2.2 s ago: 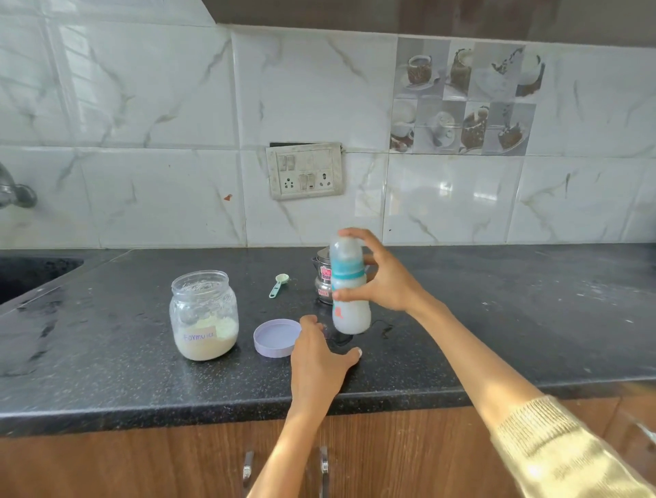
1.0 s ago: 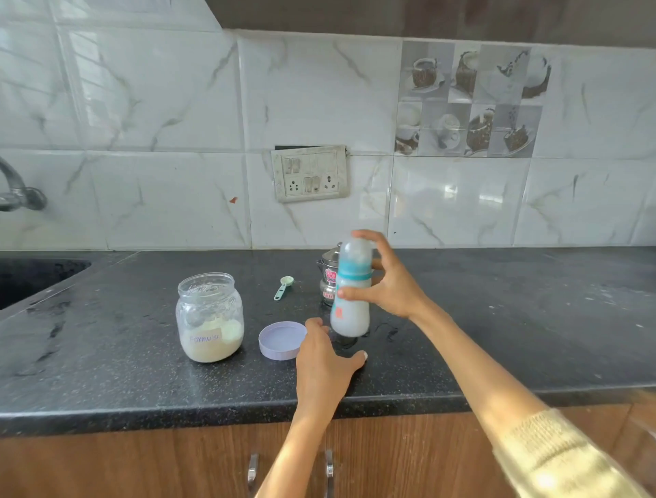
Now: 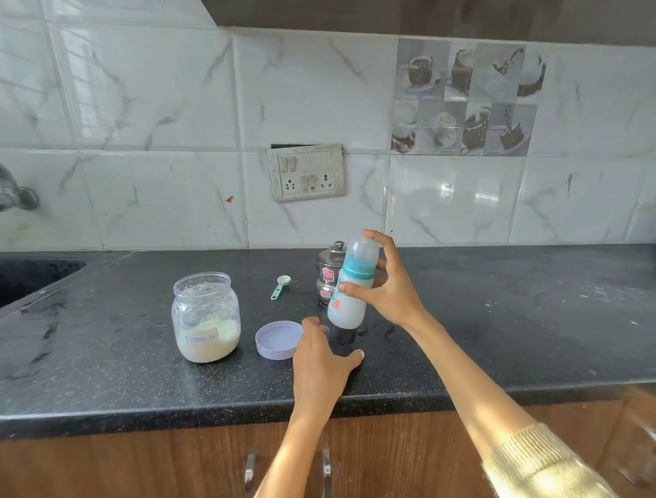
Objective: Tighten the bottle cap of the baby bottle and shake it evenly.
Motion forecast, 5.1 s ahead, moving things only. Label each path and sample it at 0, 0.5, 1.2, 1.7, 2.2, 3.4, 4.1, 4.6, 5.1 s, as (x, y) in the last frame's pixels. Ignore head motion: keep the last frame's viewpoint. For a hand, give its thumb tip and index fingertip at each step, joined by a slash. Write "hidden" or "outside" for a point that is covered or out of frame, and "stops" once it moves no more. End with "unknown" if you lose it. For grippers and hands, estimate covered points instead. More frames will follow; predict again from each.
baby bottle with teal collar: (354, 283) (351, 302) (347, 302) (342, 298) (348, 281) (362, 248) (394, 269) (413, 267) (410, 268)
left hand: (364, 348)/(320, 316) (364, 348)/(320, 314) (335, 336)/(334, 307) (340, 333)/(329, 313) (337, 343)/(323, 312) (340, 334)/(321, 311) (346, 344)/(324, 315) (349, 346)/(324, 312) (353, 342)/(328, 309)
right hand: (339, 291)/(354, 237) (341, 308)/(349, 253) (357, 315)/(358, 299) (336, 332)/(346, 296) (331, 300)/(347, 283) (344, 264)/(355, 250) (383, 282)/(389, 264) (405, 277)/(411, 265) (406, 277)/(423, 260)

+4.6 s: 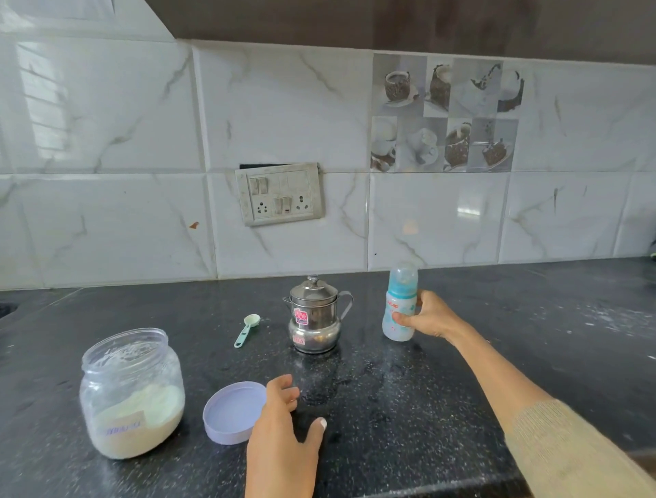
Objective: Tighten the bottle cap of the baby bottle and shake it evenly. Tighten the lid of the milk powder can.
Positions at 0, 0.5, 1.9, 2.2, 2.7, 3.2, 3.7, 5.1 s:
lavender jar lid: (237, 412) (237, 412) (239, 400) (208, 328) (133, 339) (124, 346) (127, 347) (131, 351)
clear milk powder jar: (132, 395) (132, 395) (147, 385) (147, 384) (145, 391) stops
left hand: (326, 417)/(294, 372) (330, 412)/(299, 369) (183, 426)/(107, 419) (183, 421)/(108, 409) (180, 424)/(104, 408) (182, 413)/(106, 392) (175, 411)/(113, 389) (176, 414)/(114, 399)
right hand: (392, 316)/(398, 300) (392, 316)/(411, 294) (202, 442)/(242, 354) (198, 372)/(190, 291) (162, 381)/(116, 313) (160, 374)/(86, 348) (172, 369)/(89, 361) (61, 330)/(161, 310)

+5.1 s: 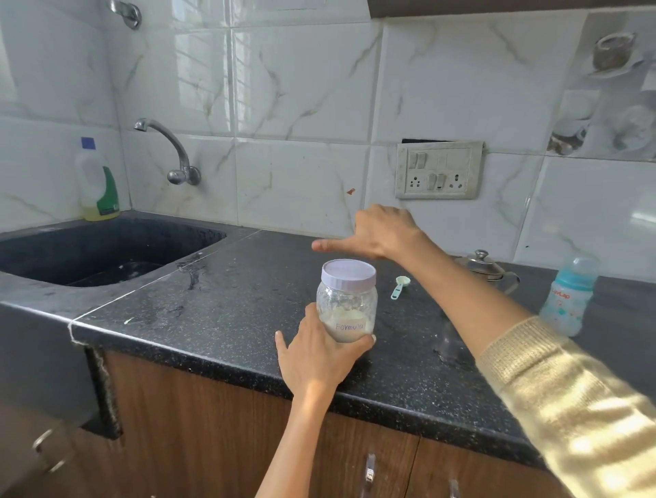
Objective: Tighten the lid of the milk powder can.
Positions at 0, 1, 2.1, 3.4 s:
lavender jar lid: (348, 274) (347, 275) (349, 276) (349, 239)
clear milk powder jar: (346, 308) (346, 309) (346, 313) (347, 265)
left hand: (374, 330)/(325, 307) (373, 330)/(321, 305) (314, 306)/(310, 291) (329, 262)/(334, 259)
right hand: (313, 248)/(368, 249) (339, 295)/(337, 264) (371, 320)/(378, 301) (358, 274)/(367, 267)

